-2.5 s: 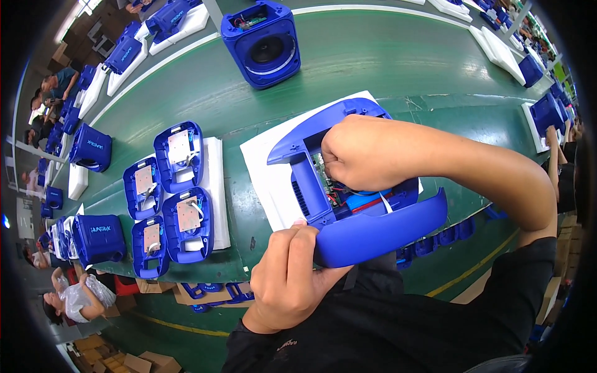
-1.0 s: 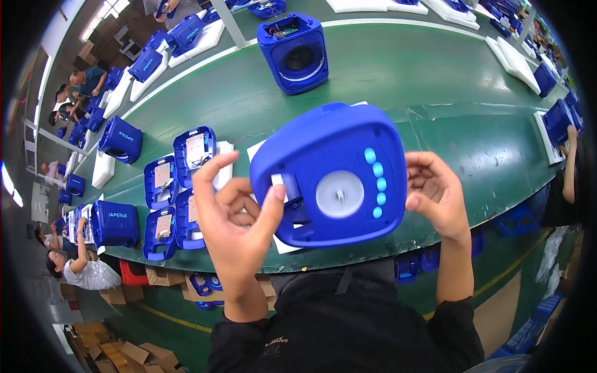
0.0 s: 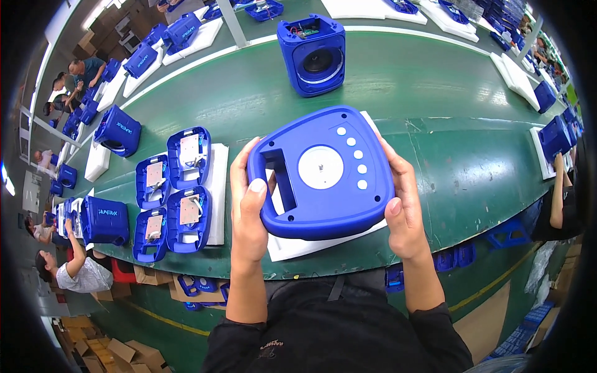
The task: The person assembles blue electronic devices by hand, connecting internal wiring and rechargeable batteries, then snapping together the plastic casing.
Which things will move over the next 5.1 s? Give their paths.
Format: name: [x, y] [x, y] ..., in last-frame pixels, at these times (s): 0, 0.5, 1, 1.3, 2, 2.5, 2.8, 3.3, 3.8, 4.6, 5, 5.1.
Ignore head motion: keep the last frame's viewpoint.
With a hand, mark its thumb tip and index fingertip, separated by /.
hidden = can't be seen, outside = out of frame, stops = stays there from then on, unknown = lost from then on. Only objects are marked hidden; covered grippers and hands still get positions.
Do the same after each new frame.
blue speaker body: [322, 186] [321, 179] [321, 178] [317, 177] [311, 180] [305, 196] [299, 200] [263, 103] [278, 83] [292, 74] [282, 77] [292, 75]
blue top cover with buttons: [321, 171] [317, 161] [317, 163] [311, 162] [301, 161] [215, 215] [206, 223] [196, 124] [266, 52] [279, 37] [269, 41] [281, 41]
blue speaker body: [312, 56] [312, 56] [312, 56] [312, 56] [312, 56] [312, 56] [312, 56] [312, 56] [312, 56] [312, 56] [359, 44] [377, 49]
left hand: [259, 180]/[257, 140] [259, 181]/[256, 141] [264, 190]/[256, 143] [262, 184]/[256, 142] [258, 181]/[256, 148] [211, 206]/[213, 178] [205, 209]/[211, 184] [198, 139]/[181, 108] [240, 76]/[232, 63] [260, 54]/[258, 56] [262, 53]/[260, 55] [267, 55]/[265, 55]
right hand: [393, 204]/[385, 139] [395, 205]/[384, 139] [404, 198]/[384, 141] [403, 198]/[383, 139] [370, 202]/[373, 140] [258, 270]/[297, 168] [246, 274]/[276, 173] [255, 136]/[286, 73] [292, 52]/[294, 53] [311, 28]/[319, 34] [364, 47]/[380, 31] [378, 54]/[394, 39]

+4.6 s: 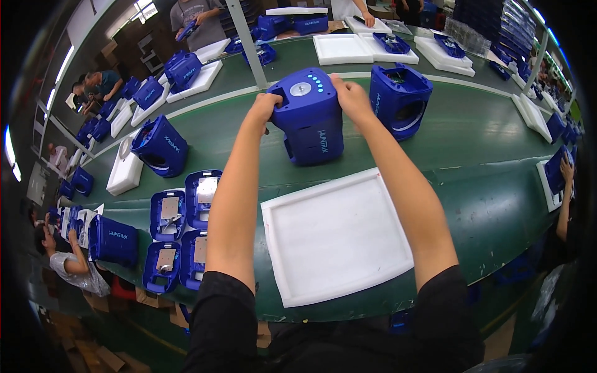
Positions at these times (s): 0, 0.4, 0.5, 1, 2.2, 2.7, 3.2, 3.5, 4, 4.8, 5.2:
blue speaker body: [312, 129] [296, 135] [307, 133] [319, 178] stops
blue top cover with buttons: [301, 91] [289, 96] [301, 96] [319, 145] stops
blue speaker body: [401, 101] [386, 107] [402, 112] [424, 161] [313, 249] [318, 239] stops
blue top cover with buttons: [194, 259] [194, 259] [194, 259] [194, 259] [194, 259] [195, 260] [226, 329] [258, 342] [260, 346] [261, 346] [273, 350]
left hand: [279, 102]/[277, 102] [281, 101]/[279, 102] [286, 103]/[284, 102] [267, 166]/[263, 153] [224, 272]/[224, 265] [212, 285]/[201, 278] [190, 328]/[189, 315] [244, 335]/[238, 326] [248, 356]/[245, 325] [248, 355]/[243, 328] [254, 355]/[259, 333]
right hand: [330, 78]/[338, 83] [380, 98]/[396, 81] [394, 106]/[411, 90] [420, 189]/[433, 171] [337, 293]/[328, 272] [376, 304]/[380, 299] [300, 312]/[285, 312] [287, 323]/[273, 325] [292, 315]/[283, 313] [286, 311]/[277, 310] [313, 324]/[309, 315]

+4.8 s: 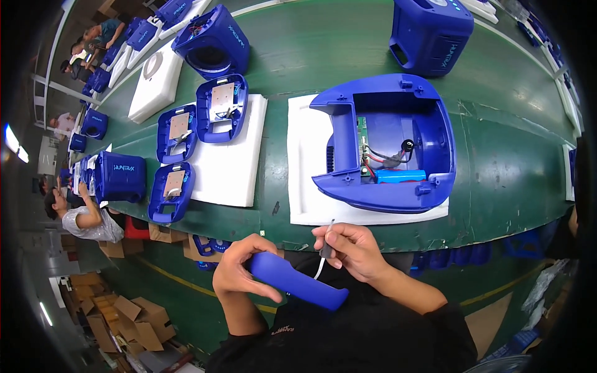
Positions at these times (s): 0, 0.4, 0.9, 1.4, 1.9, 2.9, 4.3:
blue top cover with buttons: [297, 282] [316, 288] [395, 253] [407, 240] [389, 228] [377, 213] [373, 204]
left hand: [280, 294]/[275, 258] [290, 296]/[300, 264] [348, 269]/[319, 202] [366, 245]/[324, 198] [335, 232]/[310, 192] [323, 215]/[320, 173] [323, 201]/[321, 168]
right hand: [329, 235]/[316, 235] [368, 252]/[365, 240] [449, 194]/[444, 188] [387, 138]/[392, 150] [374, 142]/[381, 150] [367, 145]/[369, 154] [371, 134]/[376, 143]

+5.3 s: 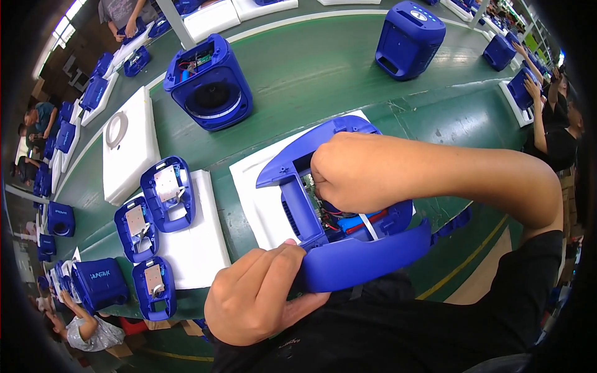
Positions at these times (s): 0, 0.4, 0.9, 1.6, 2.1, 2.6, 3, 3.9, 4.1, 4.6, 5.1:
blue speaker body: [334, 183] [334, 183] [334, 183] [334, 183] [334, 194] [326, 200] [323, 205] [331, 206] [338, 212] [393, 121] [392, 42]
blue top cover with buttons: [366, 259] [367, 259] [368, 252] [346, 179] [336, 187] [330, 190] [328, 195] [323, 154] [363, 216] [485, 164] [430, 23]
left hand: [316, 278]/[298, 250] [319, 280]/[298, 251] [318, 275]/[303, 242] [278, 174]/[264, 162] [285, 161]/[284, 150] [274, 156]/[277, 146] [273, 167]/[278, 152] [246, 102]/[271, 123] [235, 120]/[261, 123] [261, 162]/[258, 148] [280, 159]/[267, 142]
right hand: [331, 185]/[346, 190] [332, 183]/[347, 189] [337, 171]/[351, 170] [400, 155]/[384, 120] [390, 139]/[376, 117] [383, 137]/[370, 117] [379, 145]/[369, 127] [354, 86]/[344, 100] [386, 95]/[365, 102] [458, 94]/[435, 86] [437, 24]/[430, 37]

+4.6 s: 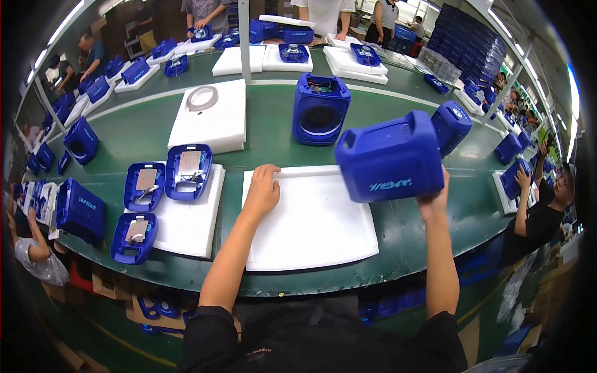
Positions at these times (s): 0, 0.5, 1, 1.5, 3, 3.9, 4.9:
blue speaker body: [385, 160] [398, 115] [388, 112] [403, 112] stops
blue top cover with buttons: [427, 152] [423, 100] [401, 90] [421, 93] stops
blue speaker body: [321, 110] [321, 110] [321, 110] [321, 110] [328, 158] [321, 189] [317, 184]
blue top cover with buttons: [188, 172] [188, 172] [188, 172] [188, 172] [188, 172] [188, 172] [207, 214]
left hand: [274, 180]/[277, 169] [290, 184]/[285, 167] [290, 184]/[286, 167] [289, 183]/[287, 167] [278, 177]/[281, 164] [198, 189]/[195, 183] [211, 273]/[217, 261]
right hand: [442, 164]/[425, 157] [441, 112]/[435, 123] [424, 93]/[437, 120] [422, 91]/[428, 89] [366, 184]/[364, 148] [347, 227]/[338, 202] [252, 257]/[232, 243]

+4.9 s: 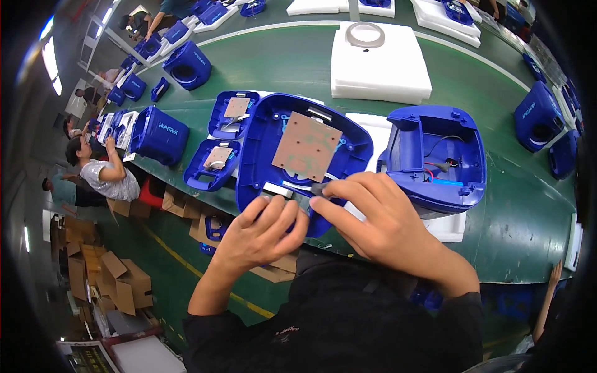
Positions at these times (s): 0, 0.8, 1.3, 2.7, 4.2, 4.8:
blue top cover with buttons: [303, 159] [309, 175] [302, 188] [433, 217] [427, 216] [427, 209]
left hand: [289, 222]/[301, 213] [294, 232]/[306, 226] [294, 241]/[301, 231] [385, 221]/[381, 190] [387, 226]/[378, 193] [386, 218]/[379, 188]
right hand: [343, 220]/[327, 201] [339, 209]/[338, 194] [337, 208]/[331, 198] [440, 141]/[439, 135] [420, 144]/[420, 151] [428, 152]/[432, 159]

